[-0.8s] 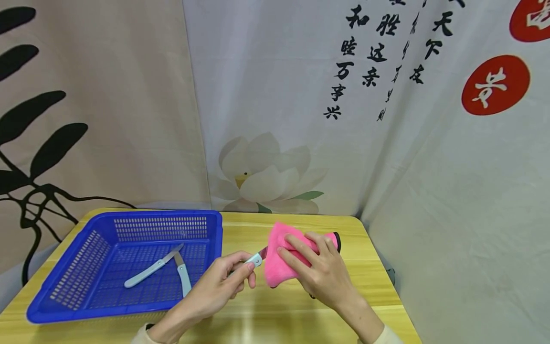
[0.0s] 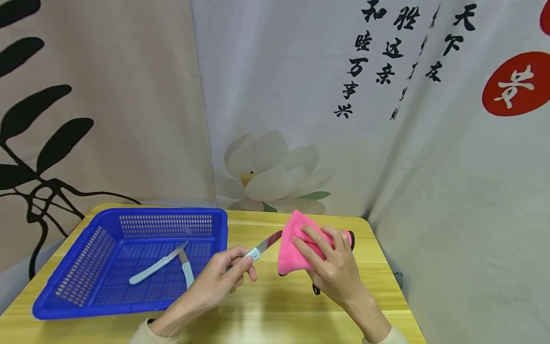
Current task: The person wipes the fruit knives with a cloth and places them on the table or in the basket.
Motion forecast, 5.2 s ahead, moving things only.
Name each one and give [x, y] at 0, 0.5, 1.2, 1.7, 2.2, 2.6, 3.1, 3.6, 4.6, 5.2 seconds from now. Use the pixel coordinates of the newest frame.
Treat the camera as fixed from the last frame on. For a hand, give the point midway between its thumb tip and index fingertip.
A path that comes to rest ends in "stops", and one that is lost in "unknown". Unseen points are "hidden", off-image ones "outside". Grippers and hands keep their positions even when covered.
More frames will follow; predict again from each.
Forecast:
pink cloth with black trim: [308, 245] [281, 260] [293, 253] [317, 241] [299, 255] [281, 268] [291, 258] [311, 245] [281, 268] [292, 260]
right hand: [291, 247] [267, 262] [277, 255] [301, 245] [281, 259] [264, 271] [275, 260] [295, 247] [265, 270] [276, 261]

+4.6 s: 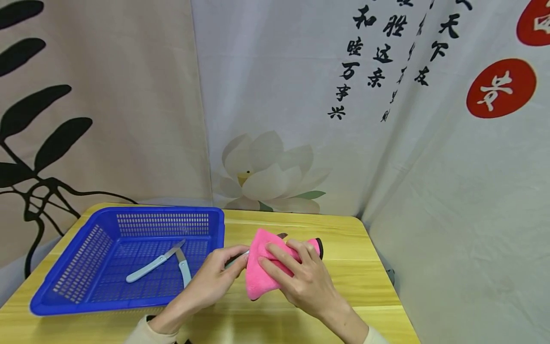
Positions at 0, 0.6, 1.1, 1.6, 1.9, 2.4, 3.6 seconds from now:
fruit knife with light blue handle: [247, 253] [252, 254] [243, 259] [187, 247] [154, 239] [126, 234] [152, 260]
pink cloth with black trim: [277, 262] [288, 255] [306, 244] [315, 249] [318, 253] [320, 257] [329, 264]
left hand: [250, 252] [247, 261] [237, 267] [183, 250] [149, 241] [120, 234] [151, 229]
right hand: [261, 264] [272, 255] [291, 247] [301, 251] [303, 256] [305, 260] [323, 265]

